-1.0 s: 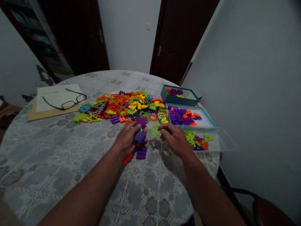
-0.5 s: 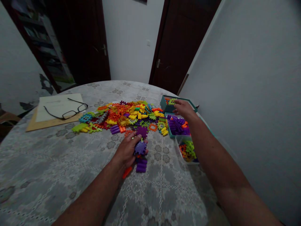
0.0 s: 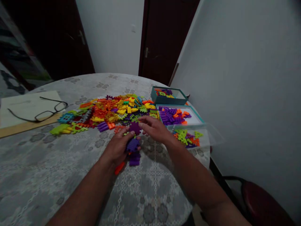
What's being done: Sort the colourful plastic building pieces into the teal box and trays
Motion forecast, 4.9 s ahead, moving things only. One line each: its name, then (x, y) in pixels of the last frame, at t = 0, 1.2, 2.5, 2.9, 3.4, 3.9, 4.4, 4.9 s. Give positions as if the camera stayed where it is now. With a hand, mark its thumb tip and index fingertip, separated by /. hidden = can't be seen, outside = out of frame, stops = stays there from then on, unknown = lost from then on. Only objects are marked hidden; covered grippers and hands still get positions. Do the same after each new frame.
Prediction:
purple square piece: (135, 128) (150, 116) (160, 99) hidden hidden hidden hidden hidden
purple round gear: (133, 145) (130, 135) (133, 129) (135, 128) (145, 125) (162, 94) hidden hidden
lime green square frame: hidden (123, 143) (129, 143) (131, 142) (128, 142) (130, 135) (133, 129) (137, 133)
left hand: (137, 132)/(135, 128) (126, 137)/(125, 127) (134, 133)/(130, 129) (133, 131)/(131, 131) (131, 131)/(131, 130) (129, 138)/(128, 127) (133, 134)/(129, 125) (137, 137)/(134, 127)
right hand: (140, 125)/(137, 121) (156, 119)/(154, 117) (164, 102)/(160, 97) (153, 109)/(150, 108) (149, 127)/(145, 128) (163, 97)/(163, 91) (140, 130)/(137, 123) (142, 134)/(137, 133)

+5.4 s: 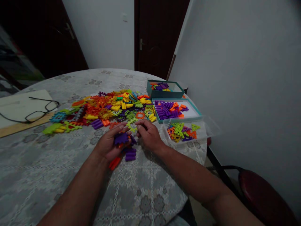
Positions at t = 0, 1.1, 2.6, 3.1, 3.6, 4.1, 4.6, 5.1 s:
lime green square frame: (132, 128) (118, 139) hidden hidden (122, 136) (122, 134) (124, 137) (125, 138)
purple triangle piece: (121, 139) (124, 130) (127, 130) (132, 128) (154, 91) hidden hidden hidden
orange gear ring: hidden (123, 138) (126, 141) (128, 137) (128, 133) (128, 130) (131, 133) (173, 124)
left hand: (125, 128)/(125, 124) (123, 133)/(121, 121) (129, 135)/(127, 122) (130, 137)/(131, 126) (129, 133)/(127, 123) (129, 130)/(127, 121) (133, 131)/(131, 124) (127, 129)/(127, 124)
right hand: (138, 127)/(136, 125) (141, 125)/(138, 122) (131, 132)/(131, 127) (137, 127)/(137, 124) (158, 94)/(155, 88) (148, 107)/(144, 103) (134, 132)/(132, 129) (177, 120)/(173, 121)

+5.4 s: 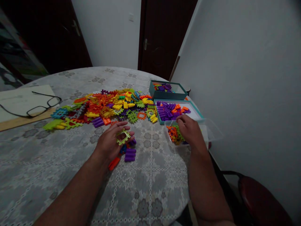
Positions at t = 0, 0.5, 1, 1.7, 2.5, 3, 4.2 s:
lime green square frame: (123, 137) (129, 144) (141, 135) (139, 133) (138, 133) (162, 94) (164, 87)
left hand: (125, 128)/(126, 124) (129, 124)/(134, 121) (140, 135)/(141, 135) (134, 129)/(132, 136) (134, 128)/(131, 137) (124, 124)/(121, 135) (84, 121)/(85, 120)
right hand: (179, 120)/(175, 121) (128, 151)/(126, 135) (143, 131)/(143, 128) (143, 132)/(143, 129) (143, 132)/(143, 130) (166, 92)/(166, 93) (121, 157)/(122, 144)

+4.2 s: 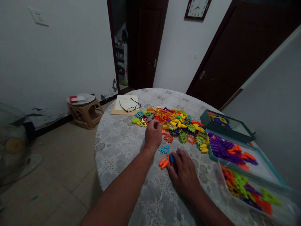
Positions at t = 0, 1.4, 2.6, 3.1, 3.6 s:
orange ridged block: (164, 163) (179, 153) hidden hidden hidden
handful of pieces with green gear: hidden (174, 150) (182, 147) (176, 140) (175, 139)
left hand: (159, 125)/(160, 124) (172, 149)/(174, 144) (180, 144)/(179, 141) (178, 139)/(176, 138) (177, 137)/(175, 138)
right hand: (170, 165)/(172, 153) (178, 158)/(177, 145) (188, 147)/(189, 143) (182, 140)/(180, 136) (181, 141)/(177, 134)

